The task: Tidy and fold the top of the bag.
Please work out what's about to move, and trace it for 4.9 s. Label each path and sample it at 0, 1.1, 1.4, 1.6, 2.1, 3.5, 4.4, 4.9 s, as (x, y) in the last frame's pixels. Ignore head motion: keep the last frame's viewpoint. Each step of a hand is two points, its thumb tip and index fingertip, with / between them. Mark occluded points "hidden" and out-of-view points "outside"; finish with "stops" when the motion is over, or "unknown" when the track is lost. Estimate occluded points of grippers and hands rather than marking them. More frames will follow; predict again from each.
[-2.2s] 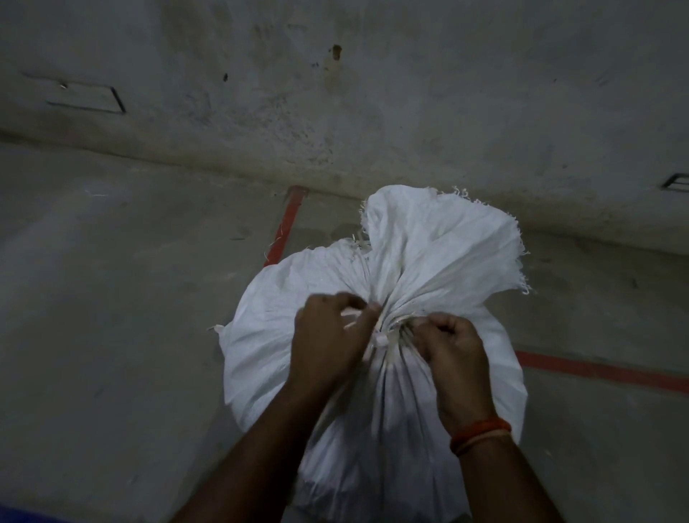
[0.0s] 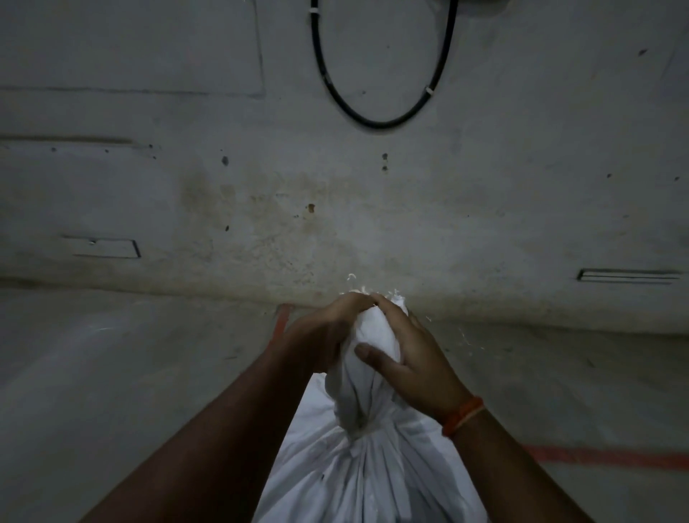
white woven sack: (364, 458) (361, 464) (358, 476) (362, 472) (359, 465) (354, 484) (356, 468) (356, 469)
left hand: (376, 303)/(388, 322) (361, 328)/(363, 336) (365, 330)/(370, 360) (356, 339)/(358, 369) (368, 392)/(356, 372) (329, 472)/(323, 398) (335, 432)/(324, 394) (334, 441)/(330, 397)
right hand: (357, 342)/(370, 291) (385, 323)/(386, 302) (384, 353)/(381, 344) (390, 354)/(380, 371) (384, 355)/(376, 356) (363, 416)/(355, 389) (364, 435)/(367, 360) (358, 463)/(372, 384)

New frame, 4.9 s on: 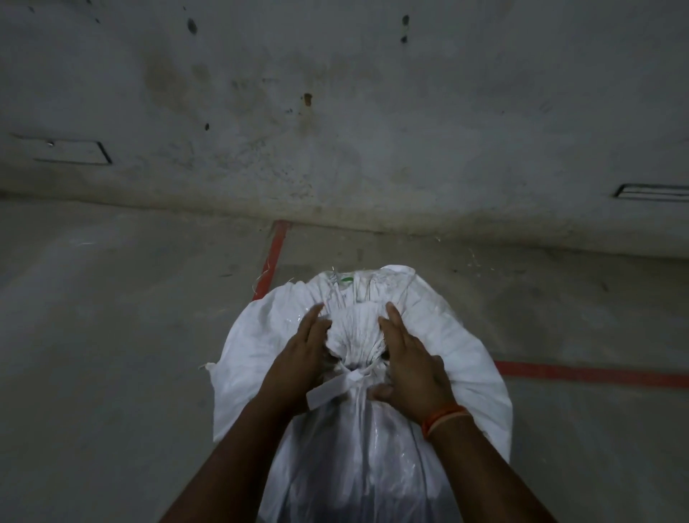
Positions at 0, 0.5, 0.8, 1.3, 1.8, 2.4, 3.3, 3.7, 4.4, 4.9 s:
white woven sack: (361, 397) (362, 390) (364, 382) (367, 335) outside hidden hidden hidden outside outside
left hand: (336, 367)/(331, 321) (338, 356)/(332, 311) (344, 351)/(337, 325) (347, 310)/(345, 273) outside unknown
right hand: (363, 390)/(382, 308) (367, 359)/(380, 304) (372, 356)/(381, 315) (401, 301)/(394, 285) outside unknown

